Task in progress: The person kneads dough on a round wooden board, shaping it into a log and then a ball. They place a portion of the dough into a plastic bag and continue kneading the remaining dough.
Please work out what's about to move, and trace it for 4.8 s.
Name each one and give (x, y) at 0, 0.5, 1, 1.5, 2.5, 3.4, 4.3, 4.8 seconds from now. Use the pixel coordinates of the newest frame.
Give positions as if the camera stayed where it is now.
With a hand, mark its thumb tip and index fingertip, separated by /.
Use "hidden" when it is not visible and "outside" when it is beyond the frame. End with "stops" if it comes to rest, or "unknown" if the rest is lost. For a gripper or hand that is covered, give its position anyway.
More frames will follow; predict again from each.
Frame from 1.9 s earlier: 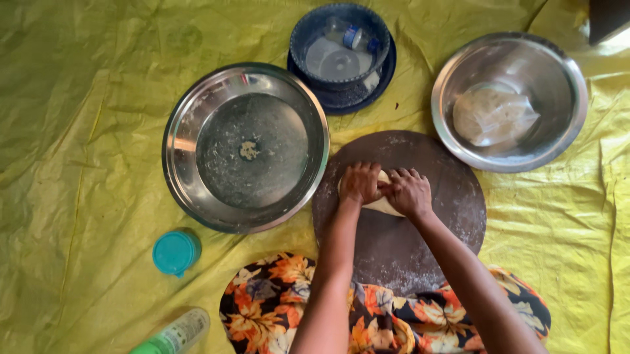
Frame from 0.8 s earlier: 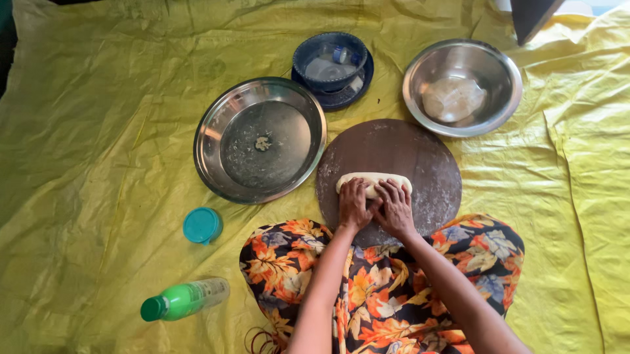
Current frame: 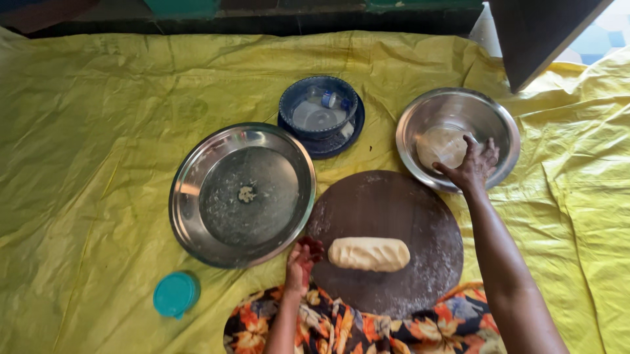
round lump of dough: (443, 148) (441, 153) (461, 159) (461, 171) (435, 217) (432, 208) (418, 217) (412, 228)
clear plastic bag: (446, 147) (443, 151) (461, 160) (461, 172) (436, 214) (429, 206) (418, 213) (412, 223)
left hand: (304, 247)/(309, 241) (290, 253)/(301, 242) (286, 252)/(297, 243) (293, 244)/(300, 236) (404, 220)/(400, 210) (355, 202)/(351, 198) (275, 241)/(279, 228) (276, 239)/(281, 227)
right hand: (434, 166)/(466, 135) (432, 172)/(453, 134) (463, 171)/(482, 151) (476, 181)/(465, 180) (460, 218)/(456, 215) (440, 233)/(443, 236) (434, 195)/(438, 203) (410, 207)/(431, 217)

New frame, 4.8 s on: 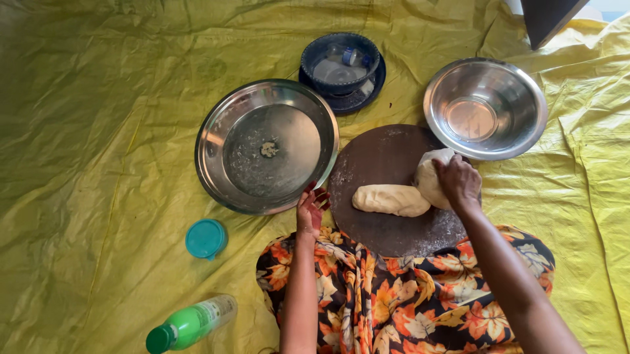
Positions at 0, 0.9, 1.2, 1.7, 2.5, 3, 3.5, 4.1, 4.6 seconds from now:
round lump of dough: (437, 178) (457, 170) (467, 173) (464, 176) (454, 178) (452, 153) (419, 152) (415, 149) (427, 157)
clear plastic bag: (437, 174) (457, 167) (465, 172) (462, 174) (447, 176) (449, 154) (419, 151) (413, 149) (429, 155)
left hand: (310, 191)/(313, 182) (396, 195)/(399, 189) (432, 181)/(433, 162) (436, 166)/(431, 163) (386, 156)/(390, 153) (319, 196)/(320, 190) (289, 194)/(297, 183) (290, 191)/(303, 179) (419, 181)/(413, 167)
right hand: (435, 159)/(453, 169) (482, 153)/(480, 165) (497, 163)/(490, 169) (489, 172)/(484, 179) (483, 169)/(471, 174) (457, 130)/(462, 139) (425, 122)/(434, 129) (429, 131)/(429, 133) (468, 118)/(462, 125)

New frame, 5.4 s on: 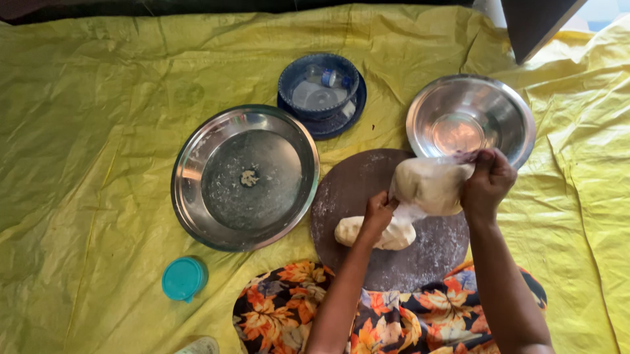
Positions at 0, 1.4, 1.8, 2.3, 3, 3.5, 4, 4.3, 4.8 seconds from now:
round lump of dough: (430, 186) (362, 191) (364, 188) (361, 190) (360, 190) (363, 195) (372, 200) stops
clear plastic bag: (430, 185) (362, 200) (360, 199) (357, 201) (359, 197) (363, 197) (375, 198) stops
left hand: (399, 198)/(400, 199) (336, 192)/(356, 193) (323, 197)/(348, 191) (358, 199)/(330, 192) (362, 208)/(327, 186) (347, 190)/(338, 190) (372, 187)/(359, 175) (371, 179)/(366, 182) (376, 187)/(365, 183)
right hand: (485, 151)/(470, 160) (360, 207)/(367, 181) (352, 210)/(363, 188) (371, 200)/(368, 202) (360, 211)/(381, 172) (390, 203)/(388, 176) (390, 195)/(394, 188) (367, 202)/(381, 193) (393, 182)/(400, 190)

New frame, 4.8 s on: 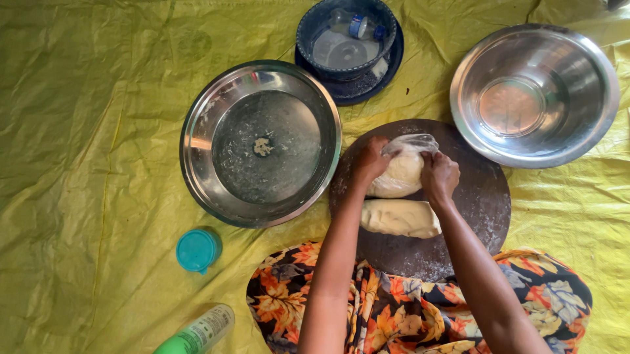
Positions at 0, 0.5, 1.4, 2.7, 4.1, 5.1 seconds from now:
log-shaped piece of dough: (400, 218) (400, 218) (400, 218) (400, 218) (414, 215) (568, 214)
round lump of dough: (398, 172) (388, 181) (437, 176) (406, 151) stops
clear plastic bag: (402, 163) (388, 172) (439, 167) (320, 191) (335, 206) (393, 214)
left hand: (402, 152)/(389, 145) (374, 143)/(371, 155) (409, 145)/(416, 152) (258, 178)/(274, 172) (300, 193)/(300, 183) (416, 227)/(424, 234)
right hand: (424, 150)/(431, 159) (413, 153)/(407, 157) (496, 134)/(475, 141) (416, 165)/(432, 107) (378, 225)/(374, 182) outside/(612, 195)

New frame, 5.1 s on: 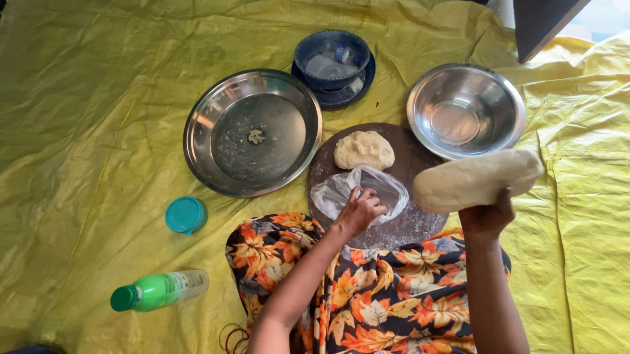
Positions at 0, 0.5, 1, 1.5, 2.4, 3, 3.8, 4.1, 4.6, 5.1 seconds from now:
log-shaped piece of dough: (476, 181) (408, 194) (392, 211) (393, 219) (380, 215) (376, 198) (380, 207) (395, 196) (401, 196) (402, 197)
clear plastic bag: (358, 195) (362, 208) (381, 230) (375, 229) (371, 190) (367, 204) (375, 211) (394, 196) (401, 202) (399, 203)
left hand: (376, 207)/(382, 213) (388, 233)/(382, 219) (422, 217)/(415, 205) (405, 201)/(392, 199) (414, 191)/(402, 199) (346, 171)/(348, 181) (373, 190)/(364, 198) (376, 178)/(368, 188) (384, 183)/(368, 192) (391, 185)/(385, 198)
right hand: (509, 189)/(499, 164) (427, 201)/(422, 182) (425, 208)/(405, 184) (400, 224)/(405, 192) (380, 222)/(378, 206) (385, 185)/(383, 180) (397, 191)/(401, 190) (429, 177)/(425, 181) (435, 173)/(434, 181) (434, 177)/(435, 185)

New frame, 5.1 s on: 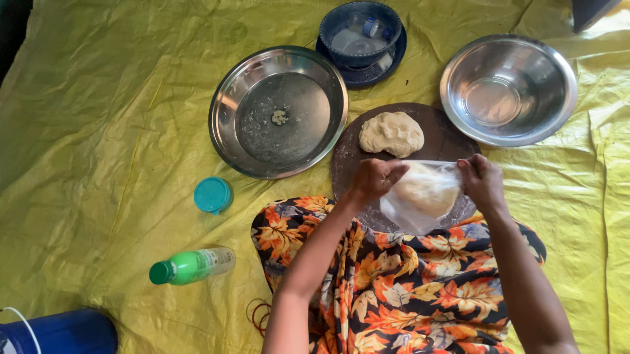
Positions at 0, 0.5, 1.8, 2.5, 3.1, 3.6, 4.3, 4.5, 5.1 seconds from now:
log-shaped piece of dough: (425, 190) (437, 175) (456, 196) (460, 197) (469, 173) (439, 195) (422, 185) (422, 188) (429, 193)
clear plastic bag: (421, 195) (438, 178) (434, 200) (439, 203) (479, 184) (438, 186) (422, 181) (421, 182) (429, 186)
left hand: (414, 179)/(406, 191) (425, 188)/(411, 190) (467, 190)/(454, 188) (458, 163)/(458, 163) (562, 228)/(551, 233) (429, 136)/(436, 146) (381, 169)/(386, 171) (389, 188)/(392, 190) (397, 239)/(396, 231)
right hand: (460, 165)/(461, 174) (490, 158)/(489, 162) (473, 200)/(462, 181) (471, 214)/(475, 192) (468, 196)/(467, 184) (421, 187)/(417, 169) (408, 163)/(414, 152) (403, 167)/(399, 168) (415, 169)/(413, 168)

